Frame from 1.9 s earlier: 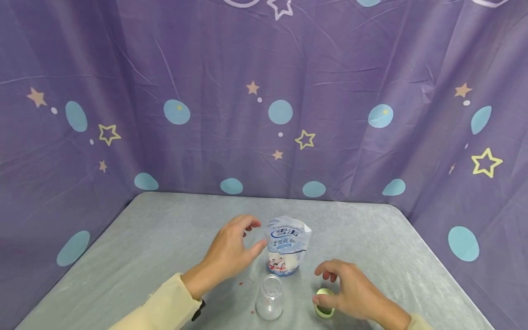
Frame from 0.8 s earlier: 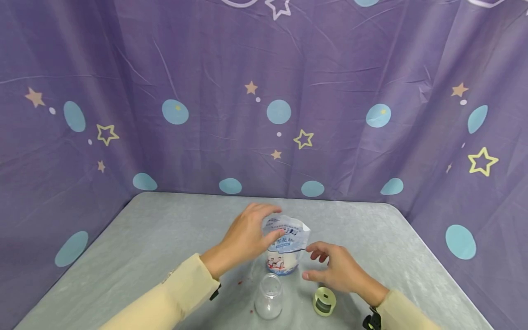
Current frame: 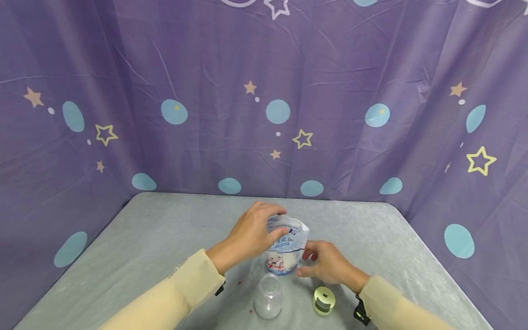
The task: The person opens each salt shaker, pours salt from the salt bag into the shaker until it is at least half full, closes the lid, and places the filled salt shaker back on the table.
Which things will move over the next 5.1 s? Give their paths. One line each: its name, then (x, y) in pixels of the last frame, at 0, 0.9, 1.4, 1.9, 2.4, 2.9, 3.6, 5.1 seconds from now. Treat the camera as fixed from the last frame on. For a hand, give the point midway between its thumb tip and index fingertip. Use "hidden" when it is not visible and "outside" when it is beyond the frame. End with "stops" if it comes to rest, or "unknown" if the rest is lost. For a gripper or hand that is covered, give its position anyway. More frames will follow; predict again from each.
blue and white salt bag: (285, 246) (284, 247) (283, 247) (288, 244) (291, 242) (296, 240) (303, 245) (306, 251)
left hand: (282, 222) (279, 229) (278, 224) (285, 219) (283, 217) (276, 219) (270, 232) (260, 253)
right hand: (291, 266) (288, 267) (291, 268) (287, 265) (290, 265) (304, 261) (322, 260) (333, 256)

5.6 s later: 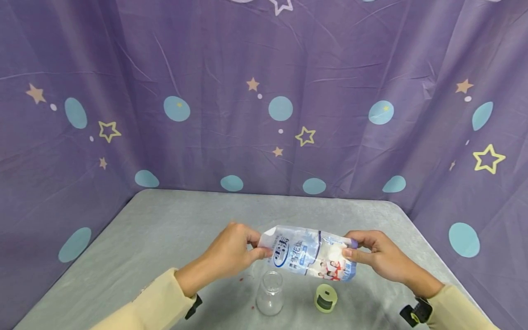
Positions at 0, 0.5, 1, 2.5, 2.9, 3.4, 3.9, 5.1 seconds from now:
blue and white salt bag: (309, 252) (309, 254) (308, 254) (302, 254) (301, 254) (299, 253) stops
left hand: (263, 256) (263, 260) (260, 264) (257, 271) (257, 273) stops
right hand: (337, 253) (337, 252) (337, 250) (330, 243) (329, 242) (327, 241) (327, 240) (322, 239)

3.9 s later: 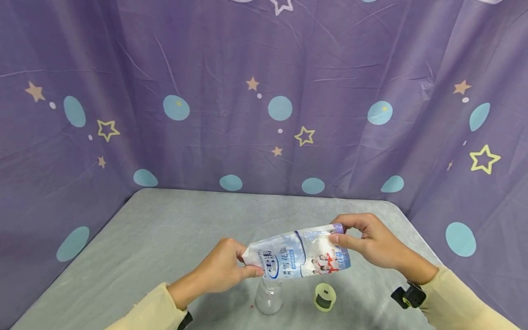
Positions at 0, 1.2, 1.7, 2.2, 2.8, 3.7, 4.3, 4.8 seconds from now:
right hand: (326, 239) (321, 238) (320, 237) (319, 238) (319, 238) (317, 237) stops

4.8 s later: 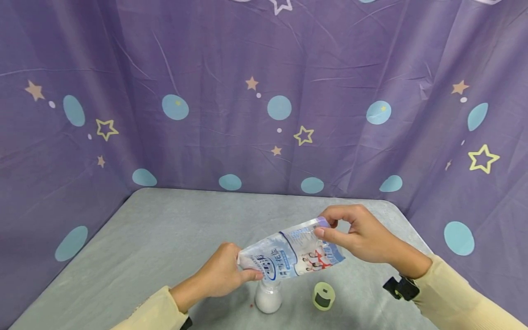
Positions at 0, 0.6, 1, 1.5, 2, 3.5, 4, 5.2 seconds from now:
right hand: (312, 235) (311, 234) (309, 233) (310, 232) (309, 231) (304, 228) (306, 228) (323, 234)

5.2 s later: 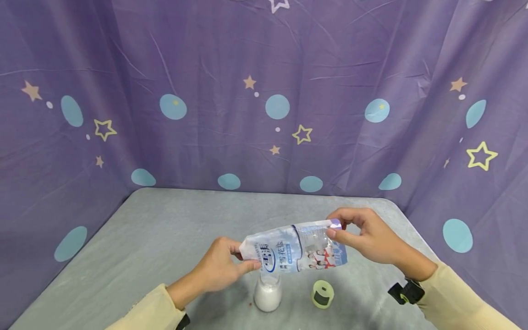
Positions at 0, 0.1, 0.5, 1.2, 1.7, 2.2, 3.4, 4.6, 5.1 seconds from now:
left hand: (253, 266) (253, 265) (254, 260) (252, 251) (255, 243) (259, 232) (267, 217) (282, 217) (282, 218)
right hand: (321, 232) (322, 233) (325, 238) (324, 250) (319, 255) (313, 256) (299, 256) (293, 258) (294, 258)

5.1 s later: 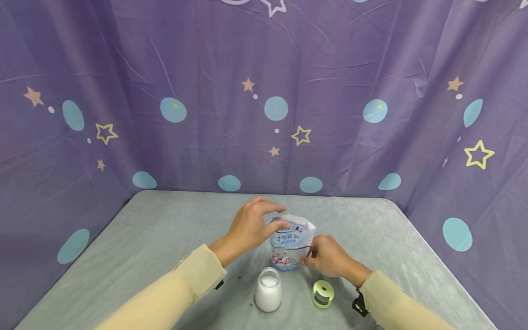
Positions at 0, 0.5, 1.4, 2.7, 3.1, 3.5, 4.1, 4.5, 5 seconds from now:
light green shaker lid: (323, 293) (323, 293) (323, 293) (323, 293) (323, 293) (323, 293) (322, 292) (318, 290) (310, 286)
left hand: (282, 218) (270, 221) (256, 244) (253, 263) (250, 267) (249, 272) (249, 281) (253, 288) (258, 289)
right hand: (295, 259) (301, 260) (304, 261) (309, 282) (312, 289) (314, 293) (313, 293) (309, 290) (302, 284)

